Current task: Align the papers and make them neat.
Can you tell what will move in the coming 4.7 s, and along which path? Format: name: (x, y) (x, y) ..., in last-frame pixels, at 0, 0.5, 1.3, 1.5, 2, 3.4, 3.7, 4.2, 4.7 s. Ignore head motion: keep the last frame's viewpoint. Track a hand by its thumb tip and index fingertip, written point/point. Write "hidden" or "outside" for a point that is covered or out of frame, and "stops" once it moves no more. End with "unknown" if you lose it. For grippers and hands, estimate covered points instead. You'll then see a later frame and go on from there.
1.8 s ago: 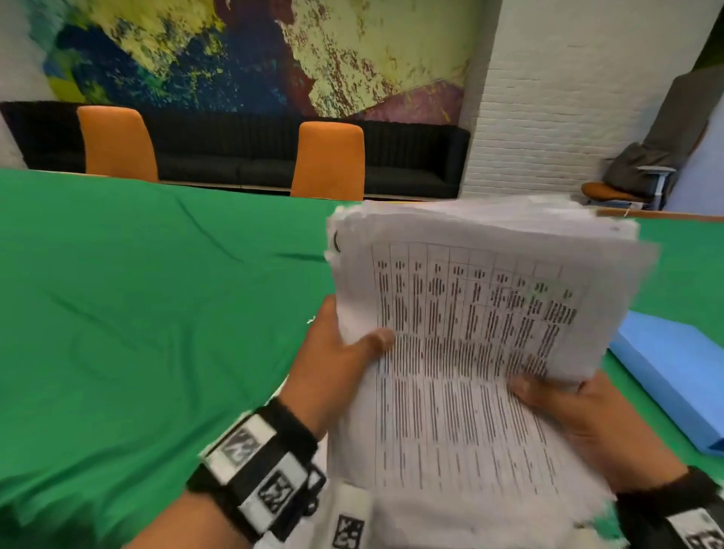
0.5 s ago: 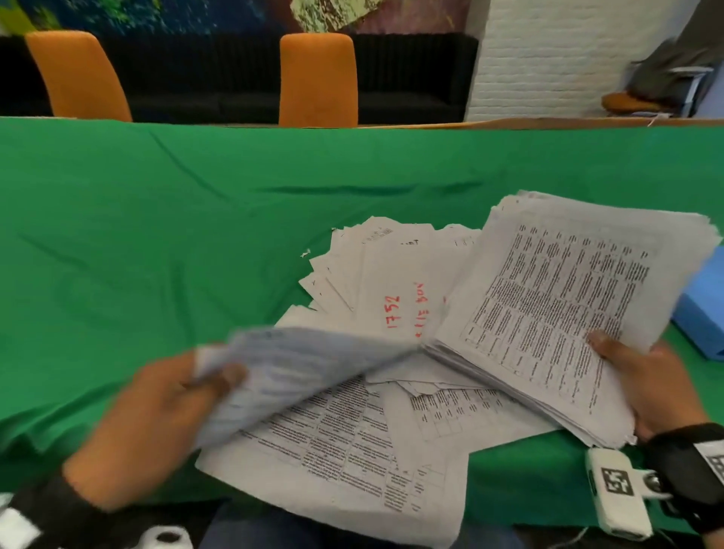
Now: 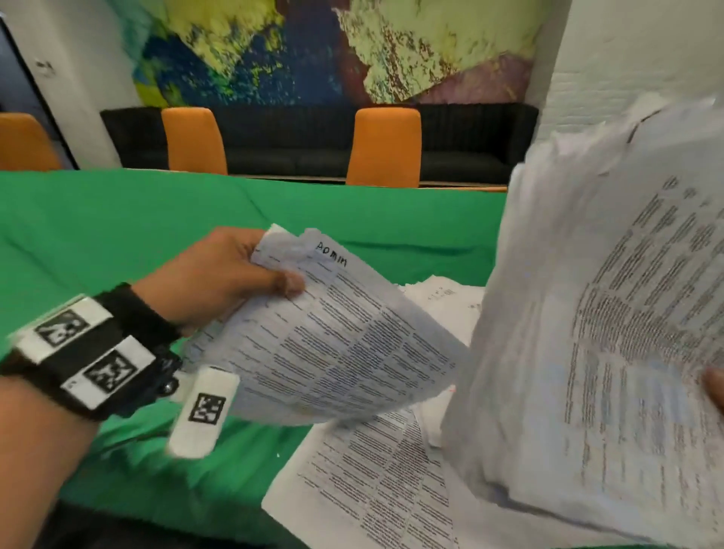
thick stack of printed papers: (599, 370) (512, 319) (471, 364) (477, 349) (481, 342) (479, 350) (472, 350) (498, 329) (493, 346)
left hand: (303, 285)/(311, 275) (325, 174)/(381, 222) (414, 343)/(389, 289) (412, 334)/(392, 276) (411, 282)/(417, 252) (396, 226)/(397, 225) (416, 225)/(422, 186) (443, 283)/(442, 258) (447, 334)/(428, 299)

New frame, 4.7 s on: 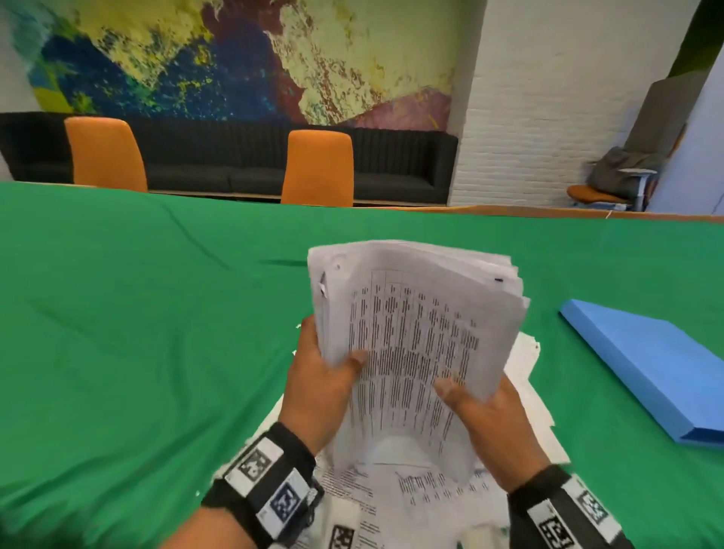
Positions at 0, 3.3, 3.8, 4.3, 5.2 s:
thick stack of printed papers: (407, 357) (466, 442) hidden hidden (409, 483)
printed sheets marked Task List: hidden (273, 447) hidden hidden (266, 498)
left hand: (366, 349)/(348, 317) outside/(282, 528) unknown
right hand: (437, 375)/(437, 353) (504, 463)/(488, 437) unknown

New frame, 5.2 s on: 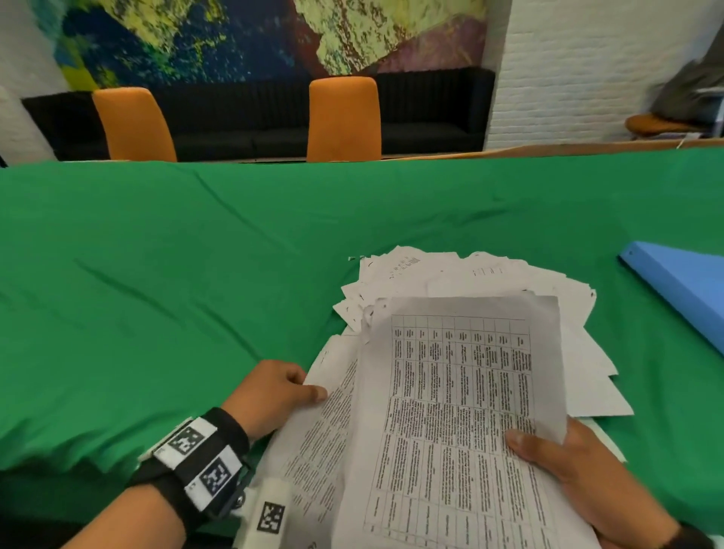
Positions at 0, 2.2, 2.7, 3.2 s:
thick stack of printed papers: (458, 430) (392, 307) (679, 317) (644, 370)
bunch of blank and printed sheets: hidden (568, 334) (476, 335) (496, 332)
left hand: (329, 392)/(305, 400) (343, 289)/(317, 261) (448, 325)/(428, 315) (465, 306)/(446, 324)
right hand: (506, 435)/(493, 414) (459, 351)/(453, 335) outside/(717, 311) (689, 390)/(683, 374)

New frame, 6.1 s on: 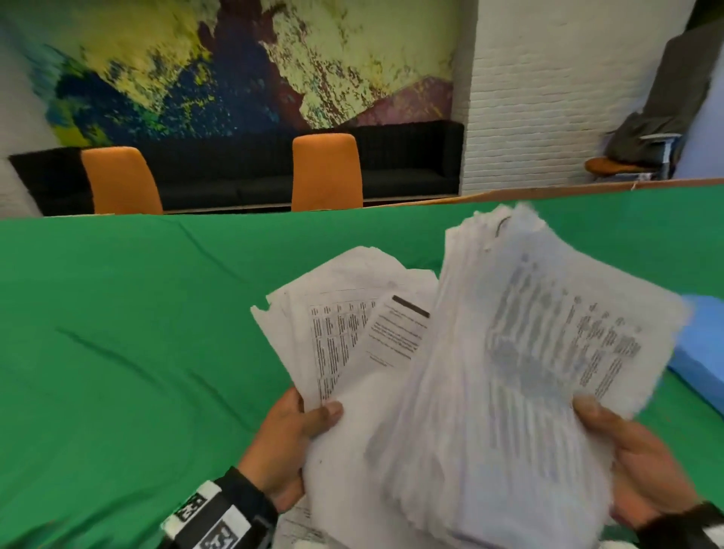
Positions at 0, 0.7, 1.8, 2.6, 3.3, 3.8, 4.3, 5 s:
thick stack of printed papers: (532, 379) (492, 378) (449, 353) (441, 355) (559, 335) (585, 411) (590, 423) (593, 422)
bunch of blank and printed sheets: (351, 374) (342, 327) hidden hidden hidden hidden hidden hidden
few blank-backed printed sheets: hidden hidden hidden hidden (397, 381) (419, 383) (325, 371) (345, 418)
left hand: (343, 416)/(349, 387) (356, 373)/(362, 404) (409, 382)/(346, 323) (406, 339)/(329, 274) (369, 341)/(370, 339) (378, 364)/(347, 337) (279, 358)/(240, 315) (394, 464)/(397, 451)
right hand: (589, 418)/(559, 365) (535, 392)/(520, 355) (464, 424)/(481, 342) (474, 378)/(492, 349) (596, 371)/(591, 359) (616, 437)/(625, 423) (641, 451)/(629, 436) (633, 456)/(630, 432)

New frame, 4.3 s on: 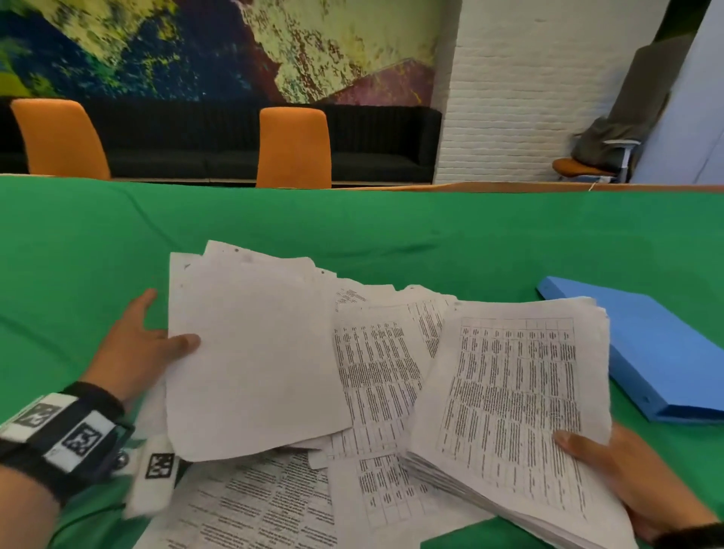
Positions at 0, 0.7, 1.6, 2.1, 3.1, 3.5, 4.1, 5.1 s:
thick stack of printed papers: (515, 413) (518, 412) (528, 378) (536, 354) (398, 335) (385, 374) (397, 357) (558, 414)
few blank-backed printed sheets: (255, 357) (268, 406) (272, 398) (288, 442) hidden hidden hidden hidden
left hand: (203, 341)/(162, 293) (313, 454)/(318, 441) (205, 356)/(214, 356) (266, 387)/(267, 369) (311, 382)/(307, 319) (311, 407)/(308, 364) (353, 387)/(324, 328) (260, 304)/(272, 302)

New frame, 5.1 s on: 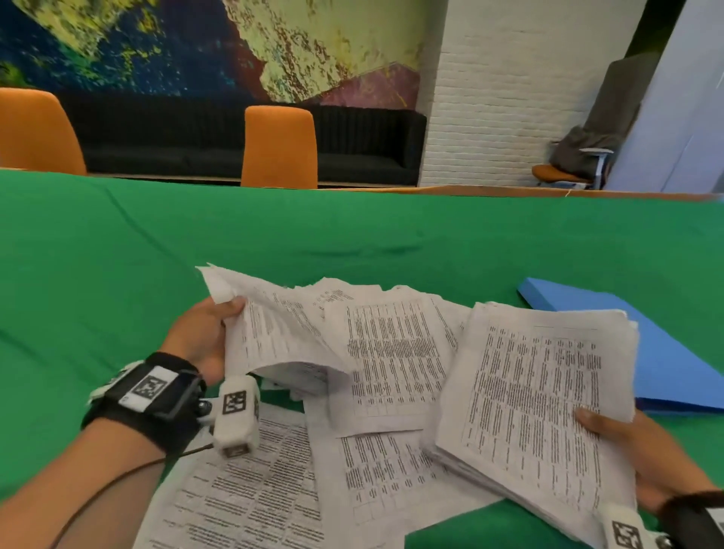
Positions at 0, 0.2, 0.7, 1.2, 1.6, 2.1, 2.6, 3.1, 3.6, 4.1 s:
thick stack of printed papers: (537, 408) (532, 412) (524, 416) (533, 411) (536, 412) (538, 417) (525, 319) (349, 374) (328, 339) (323, 341)
bunch of sheets with printed tables: (283, 328) (317, 306) (378, 344) (240, 228) (391, 316) (415, 351) (295, 409) (220, 330) hidden hidden
left hand: (249, 303)/(261, 301) (296, 288)/(306, 277) (356, 345)/(357, 344) (201, 256)/(184, 213) (355, 327)/(347, 332) (377, 344)/(375, 342) (241, 396)/(243, 371) (229, 369)/(251, 360) (249, 375)/(235, 311) (269, 328)/(227, 286)
right hand: (575, 421)/(568, 403) (572, 423)/(565, 413) (569, 421)/(564, 409) (573, 421)/(570, 408) (567, 425)/(565, 414) (571, 421)/(569, 410) (566, 338)/(555, 312) (381, 378)/(380, 359) (371, 366)/(399, 295) (377, 352)/(386, 317)

